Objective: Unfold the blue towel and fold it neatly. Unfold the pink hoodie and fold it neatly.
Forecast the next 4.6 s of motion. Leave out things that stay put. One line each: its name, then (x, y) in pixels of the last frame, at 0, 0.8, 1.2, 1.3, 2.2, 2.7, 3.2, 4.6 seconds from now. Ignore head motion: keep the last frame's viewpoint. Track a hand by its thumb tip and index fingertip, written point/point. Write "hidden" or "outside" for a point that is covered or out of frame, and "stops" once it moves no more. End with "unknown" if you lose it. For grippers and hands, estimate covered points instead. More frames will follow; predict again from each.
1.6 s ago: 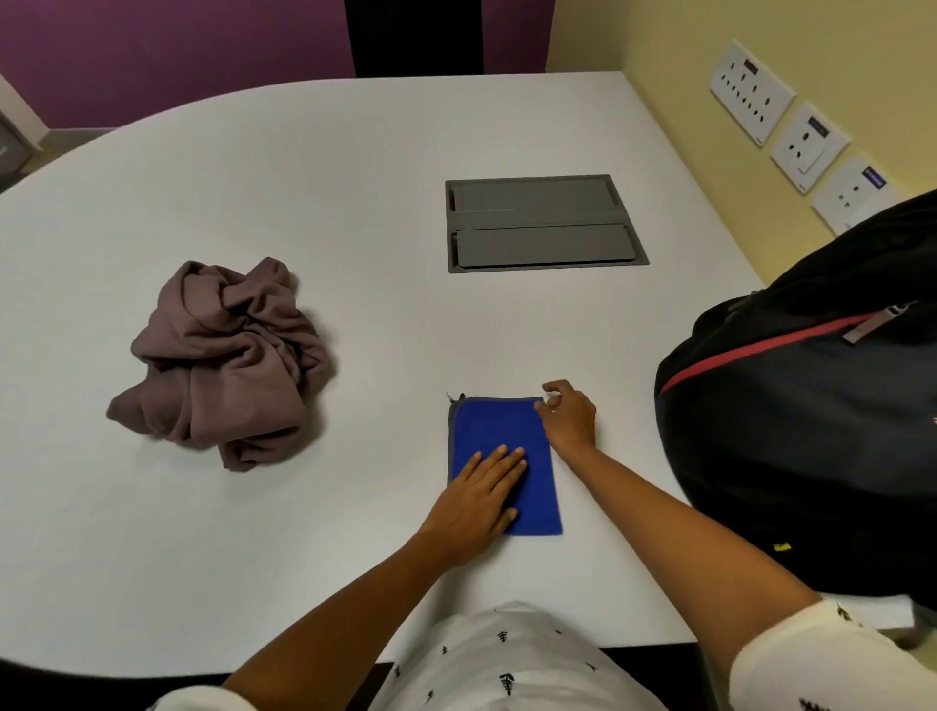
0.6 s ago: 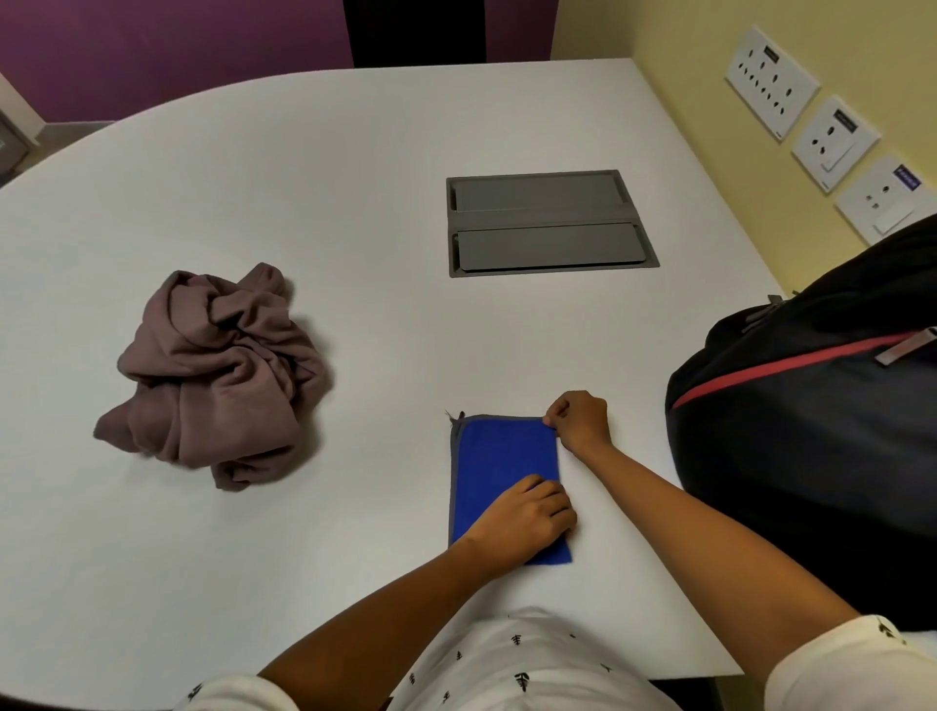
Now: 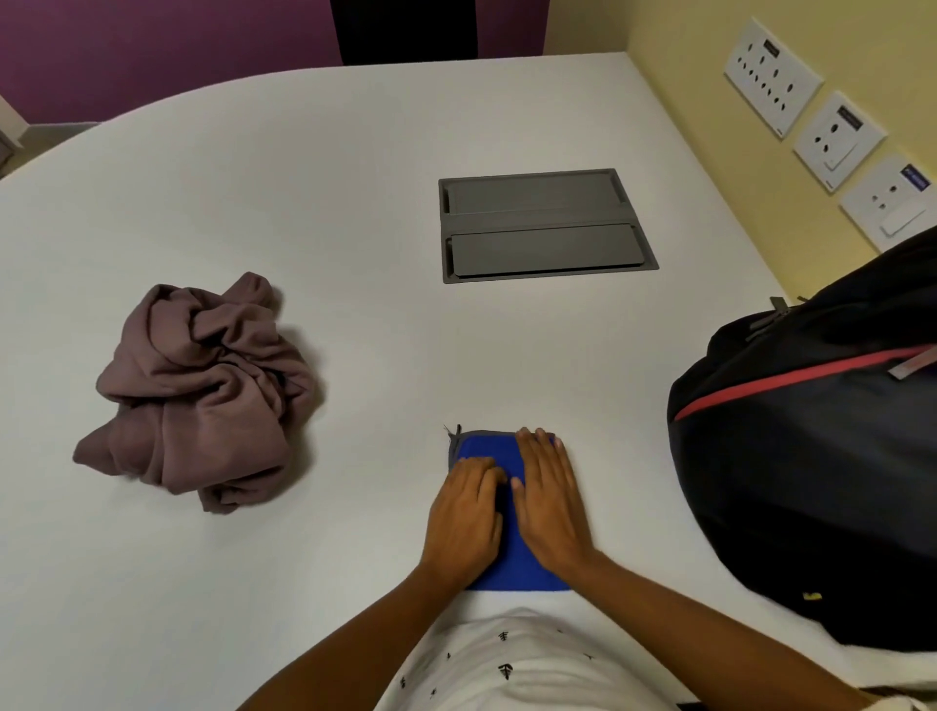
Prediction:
blue towel with grey trim: (508, 509) (503, 510) (552, 430) (575, 400) (613, 332) stops
dusty pink sweatshirt: (205, 391) (205, 391) (205, 391) (205, 391) (205, 391) (205, 391) (205, 391) (245, 383)
left hand: (487, 497)/(499, 472) (463, 476)/(446, 431) (429, 467)/(412, 429) (430, 467)/(413, 429) (430, 467)/(415, 428) (410, 502)/(400, 472) (260, 481)/(241, 459) (180, 434)/(177, 427)
right hand: (519, 477)/(525, 441) (482, 522)/(498, 463) (540, 432)/(548, 392) (562, 412)/(568, 377) (584, 339)/(595, 321) (537, 419)/(534, 401) (409, 463)/(405, 447) (329, 390)/(342, 374)

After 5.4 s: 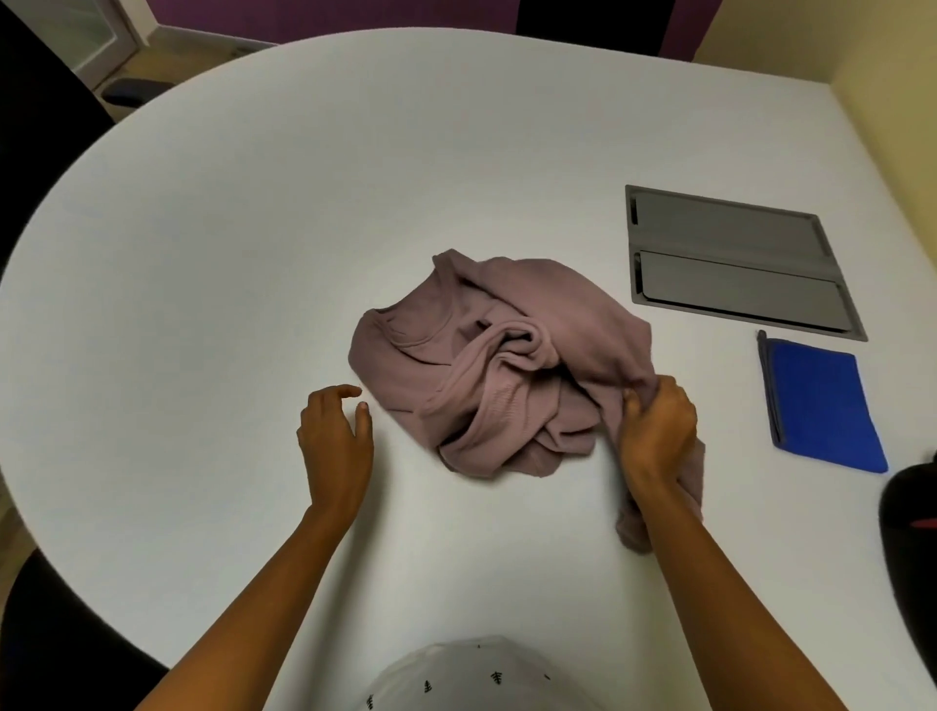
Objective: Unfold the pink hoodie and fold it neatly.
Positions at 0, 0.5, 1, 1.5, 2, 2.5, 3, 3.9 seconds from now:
dusty pink sweatshirt: (512, 367) (522, 366) (518, 382) (504, 398) (504, 404) (495, 404) (485, 392) (496, 411)
left hand: (359, 406)/(356, 390) (408, 417)/(412, 402) (367, 432)/(371, 436) (356, 435)/(370, 426) (430, 479)/(430, 469) (465, 460)/(461, 410) (464, 458)/(458, 412) (456, 462)/(456, 421)
right hand: (637, 394)/(659, 385) (499, 423)/(466, 394) (559, 454)/(553, 456) (625, 473)/(614, 455) (596, 523)/(576, 488) (568, 344)/(559, 316) (576, 285)/(571, 271) (577, 495)/(585, 459)

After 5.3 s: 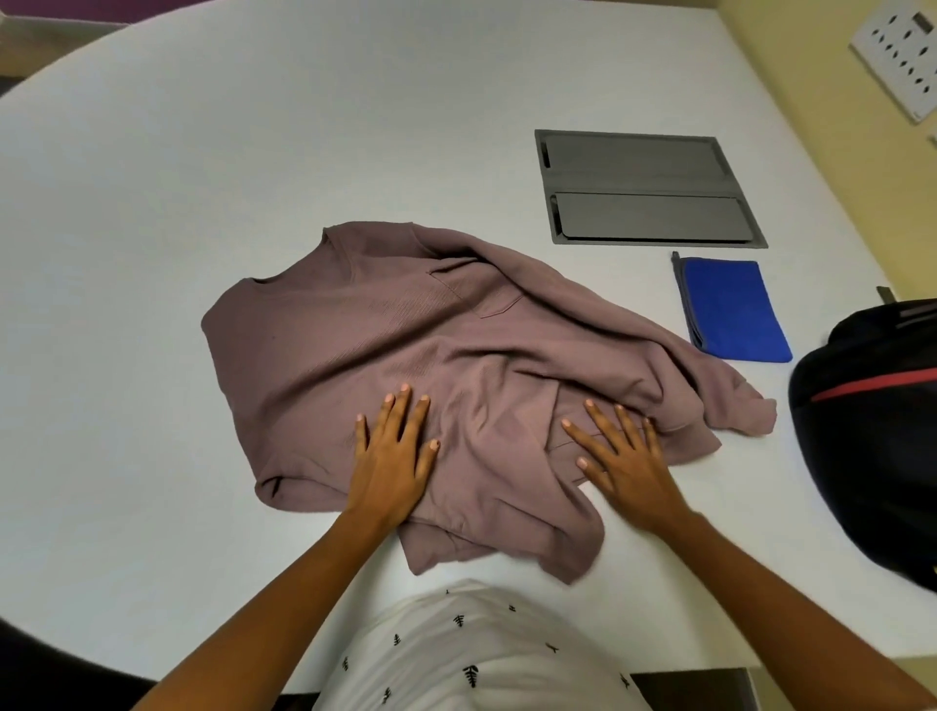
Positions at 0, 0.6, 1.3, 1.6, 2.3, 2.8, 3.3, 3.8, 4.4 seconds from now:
dusty pink sweatshirt: (454, 387) (452, 397) (446, 404) (446, 400) (437, 366) (427, 346) (429, 373) (436, 383) (451, 339)
left hand: (436, 440)/(421, 395) (427, 455)/(411, 409) (426, 450)/(406, 399) (429, 434)/(411, 394) (437, 402)/(418, 365) (442, 381)/(418, 350) (418, 429)/(407, 393) (370, 525)/(366, 458) (273, 356)/(284, 341)
right hand: (581, 455)/(573, 422) (545, 473)/(541, 431) (557, 395)/(556, 367) (492, 385)/(499, 344) (492, 284)/(496, 249) (489, 308)/(497, 280) (528, 447)/(531, 411) (529, 513)/(528, 493) (569, 395)/(587, 356)

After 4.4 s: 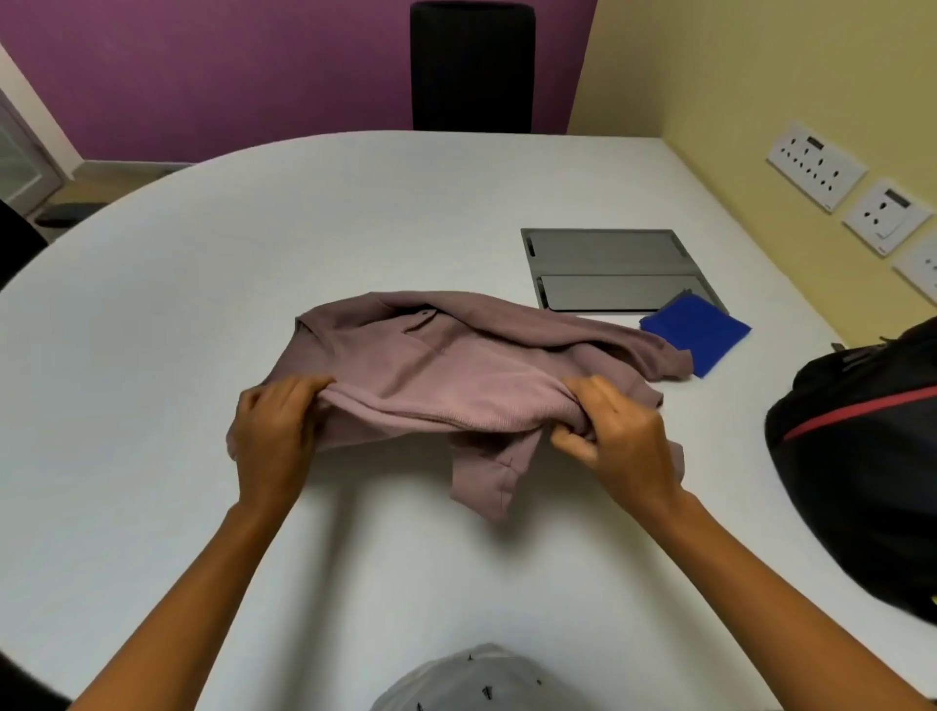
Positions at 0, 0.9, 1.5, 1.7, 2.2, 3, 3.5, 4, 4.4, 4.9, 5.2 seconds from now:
dusty pink sweatshirt: (457, 375) (462, 280) (465, 288) (463, 277) (460, 276) (463, 267) (460, 267) (456, 288) (450, 281) (452, 290) (437, 324)
left hand: (314, 392)/(321, 384) (410, 193)/(413, 175) (375, 350)/(368, 323) (369, 307)/(371, 308) (420, 277)/(421, 276) (459, 302)/(444, 278) (461, 309)/(435, 306) (456, 355)/(425, 358) (453, 340)/(420, 342) (381, 270)/(387, 283) (375, 341)/(362, 332)
right hand: (554, 417)/(567, 387) (561, 223)/(556, 206) (551, 337)/(549, 323) (557, 291)/(558, 278) (545, 282)/(540, 280) (531, 262)/(531, 255) (522, 254)/(525, 244) (526, 262)/(529, 255) (526, 231)/(530, 220) (565, 247)/(565, 238) (516, 405)/(512, 379)

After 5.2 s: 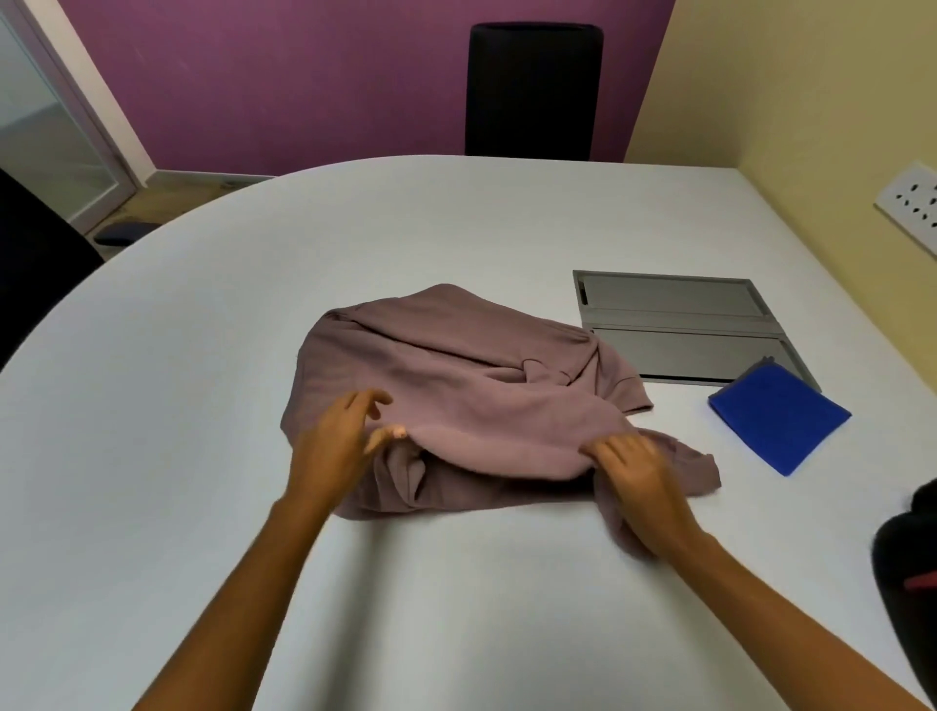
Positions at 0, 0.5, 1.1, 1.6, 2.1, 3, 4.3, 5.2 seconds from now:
dusty pink sweatshirt: (471, 405) (464, 412) (460, 424) (442, 455) (436, 478) (455, 519) (486, 455) (474, 478)
left hand: (398, 424)/(385, 409) (450, 518)/(448, 535) (408, 544)/(399, 563) (340, 571)/(345, 575) (312, 609)/(304, 606) (327, 624)/(332, 608) (426, 493)/(420, 459) (269, 642)/(275, 612)
right hand: (558, 506)/(556, 480) (593, 452)/(585, 440) (602, 441)/(598, 429) (588, 542)/(577, 491) (619, 551)/(605, 537) (663, 658)/(635, 625) (599, 397)/(586, 365) (466, 706)/(457, 671)

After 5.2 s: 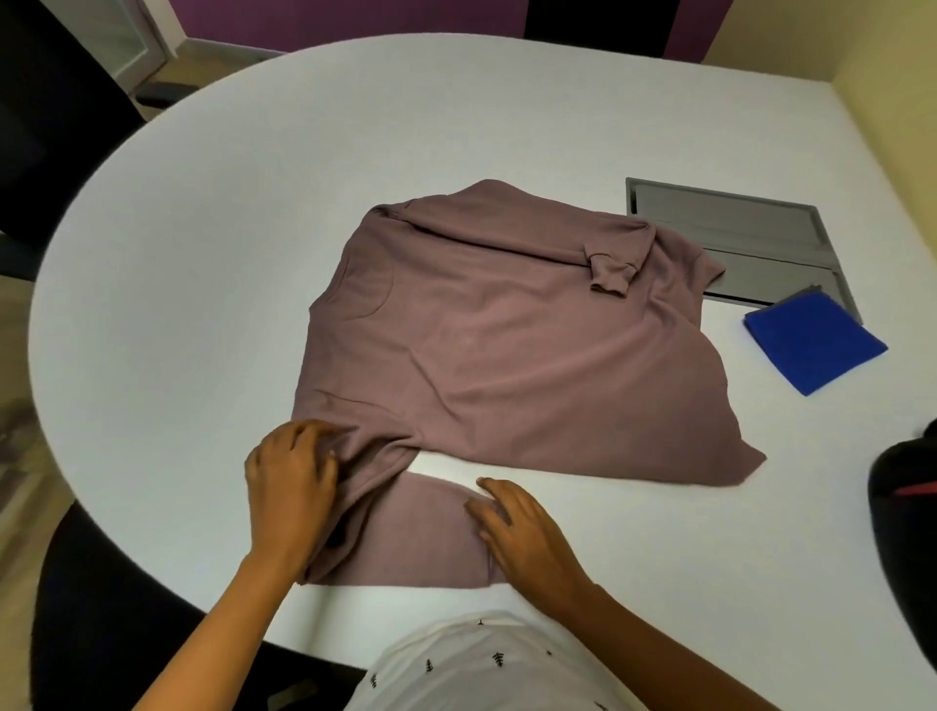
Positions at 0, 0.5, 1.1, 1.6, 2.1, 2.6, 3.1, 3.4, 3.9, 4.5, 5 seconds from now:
dusty pink sweatshirt: (509, 349) (506, 364) (524, 351) (529, 343) (532, 344) (533, 337) (529, 333) (526, 334) (533, 336) (527, 343) (514, 352)
left hand: (321, 455)/(326, 434) (322, 457)/(299, 442) (373, 415)/(379, 405) (406, 463)/(416, 450) (406, 450)/(417, 441) (456, 433)/(437, 414) (425, 425)/(425, 416) (424, 426)/(417, 428) (430, 452)/(448, 435) (414, 433)/(413, 420) (329, 477)/(354, 464)
right hand: (481, 530)/(476, 505) (420, 548)/(420, 517) (530, 399)/(527, 388) (501, 557)/(471, 530) (543, 430)/(533, 432) (690, 378)/(701, 382) (693, 385)/(698, 383) (650, 422)/(667, 404) (783, 371)/(782, 363) (768, 405)/(781, 422) (757, 474)/(760, 480)

